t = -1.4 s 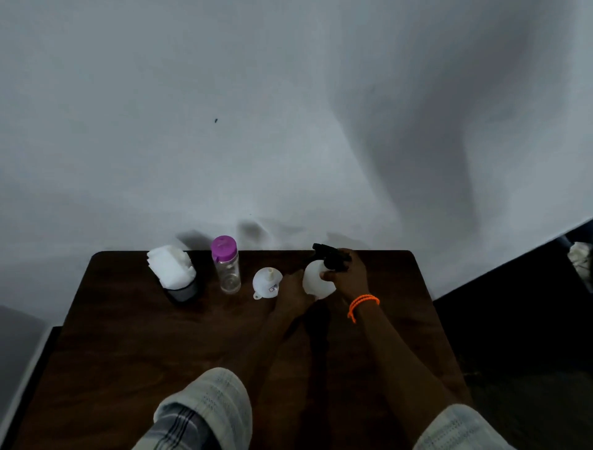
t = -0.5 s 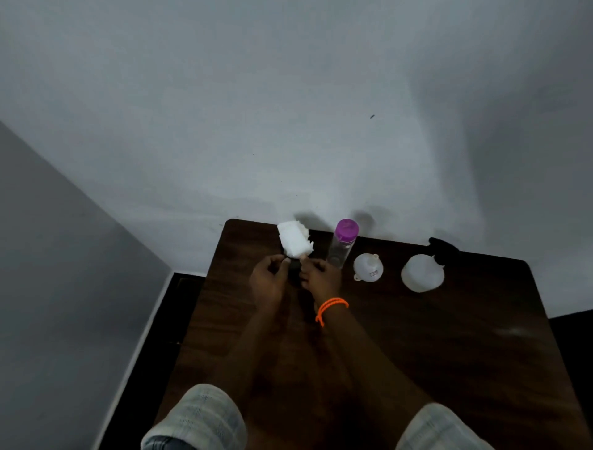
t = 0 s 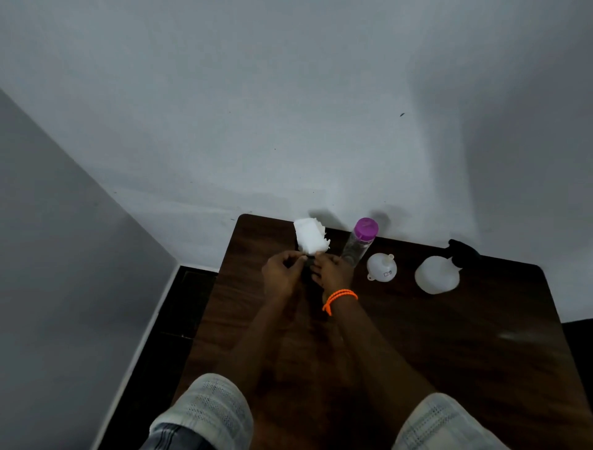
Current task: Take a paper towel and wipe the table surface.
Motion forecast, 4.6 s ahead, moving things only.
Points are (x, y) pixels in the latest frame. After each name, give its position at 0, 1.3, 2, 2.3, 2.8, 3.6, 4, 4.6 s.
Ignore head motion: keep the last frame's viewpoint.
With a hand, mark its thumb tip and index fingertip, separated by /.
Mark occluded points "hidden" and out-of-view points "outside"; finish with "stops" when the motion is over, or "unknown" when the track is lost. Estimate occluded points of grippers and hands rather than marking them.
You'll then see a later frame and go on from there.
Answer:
folded white paper towel: hidden (322, 249) (298, 307) (281, 301) (266, 300) (248, 265) (222, 300) (197, 396)
left hand: (302, 258)/(303, 256) (316, 264)/(317, 260) (295, 301)/(295, 291) (273, 291)/(271, 280) (251, 310)/(251, 291) (242, 280)/(244, 267) (213, 335)/(213, 326) (185, 445)/(187, 426)
right hand: (317, 254)/(316, 257) (333, 233)/(325, 246) (305, 295)/(300, 298) (294, 316)/(295, 304) (281, 314)/(278, 296) (252, 288)/(255, 270) (220, 328)/(225, 303) (206, 445)/(207, 409)

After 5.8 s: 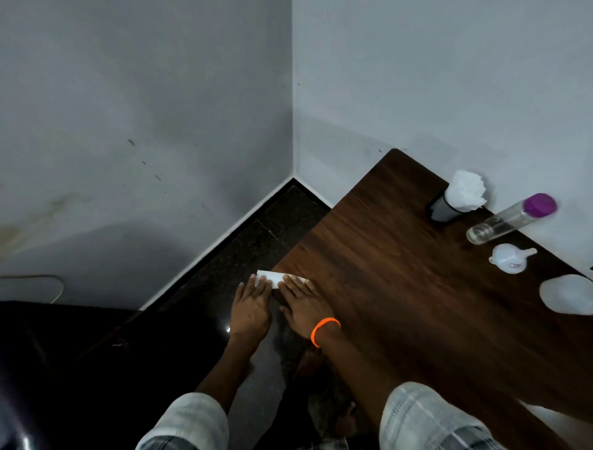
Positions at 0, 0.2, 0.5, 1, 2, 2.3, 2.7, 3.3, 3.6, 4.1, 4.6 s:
folded white paper towel: (279, 279) (282, 274) (293, 278) (321, 317) (415, 214) (440, 227) (461, 240) (461, 250) (427, 265) (386, 313) (440, 358)
left hand: (264, 311)/(266, 299) (266, 302)/(268, 290) (274, 306)/(276, 295) (300, 349)/(300, 336) (399, 220)/(411, 210) (426, 235)/(436, 222) (446, 247)/(458, 232) (445, 259)/(456, 247) (408, 272)/(422, 260) (367, 342)/(366, 333) (420, 381)/(413, 362)
right hand: (283, 308)/(283, 289) (285, 300)/(285, 277) (293, 312)/(295, 291) (331, 350)/(326, 324) (409, 236)/(414, 226) (436, 248)/(441, 237) (455, 259)/(461, 250) (453, 269)/(466, 263) (416, 290)/(430, 279) (386, 349)/(395, 329) (432, 401)/(439, 383)

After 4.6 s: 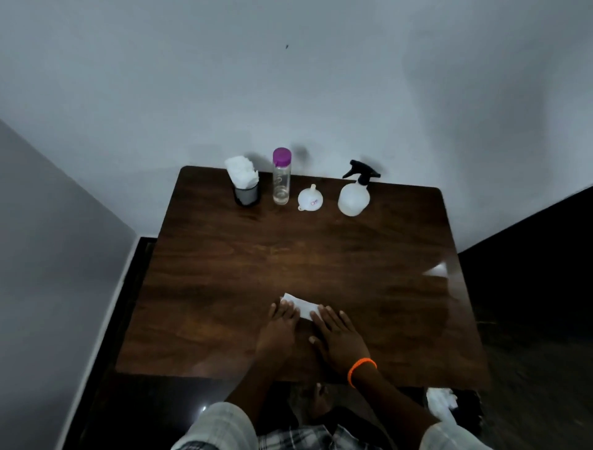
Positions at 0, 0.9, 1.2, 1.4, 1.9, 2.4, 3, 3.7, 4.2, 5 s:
folded white paper towel: (303, 307) (281, 262) (305, 256) (315, 241) (335, 217) (352, 243) (315, 305) (377, 327) (385, 260) (414, 260)
left hand: (293, 339)/(291, 325) (271, 283)/(274, 259) (302, 276)/(303, 253) (307, 257)/(311, 236) (327, 232)/(332, 214) (337, 257)/(346, 240) (297, 330)/(301, 316) (358, 342)/(362, 328) (376, 268)/(379, 255) (401, 268)/(407, 256)
right hand: (314, 343)/(317, 325) (284, 292)/(290, 271) (303, 286)/(311, 266) (313, 265)/(323, 249) (332, 236)/(343, 224) (352, 266)/(362, 250) (314, 343)/(325, 319) (377, 367)/(384, 344) (389, 280)/(396, 269) (415, 280)/(425, 271)

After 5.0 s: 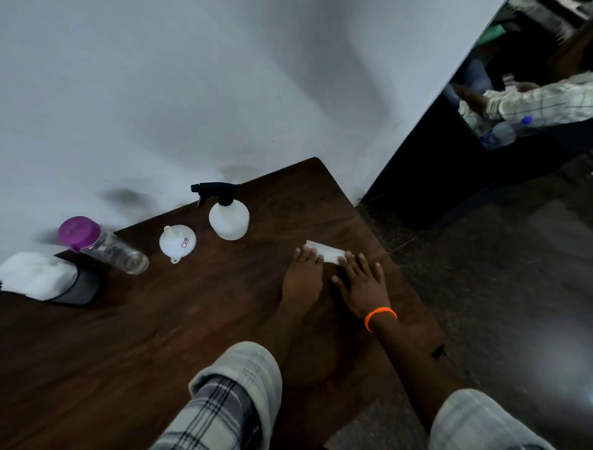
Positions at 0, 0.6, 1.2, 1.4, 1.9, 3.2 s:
folded white paper towel: (326, 252) (275, 253) (205, 267) (176, 298) (139, 424) outside
left hand: (318, 269)/(318, 250) (268, 276)/(263, 254) (204, 296)/(196, 274) (173, 330)/(165, 305) outside outside
right hand: (337, 276)/(342, 256) (285, 275)/(292, 254) (218, 289)/(225, 262) (194, 322)/(198, 290) outside/(175, 414) outside

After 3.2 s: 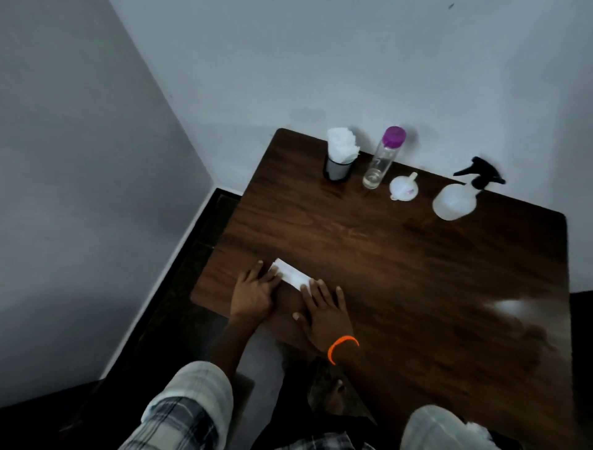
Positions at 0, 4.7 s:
folded white paper towel: (293, 275) outside
left hand: (268, 306)/(275, 289) outside
right hand: (298, 319)/(305, 295) outside

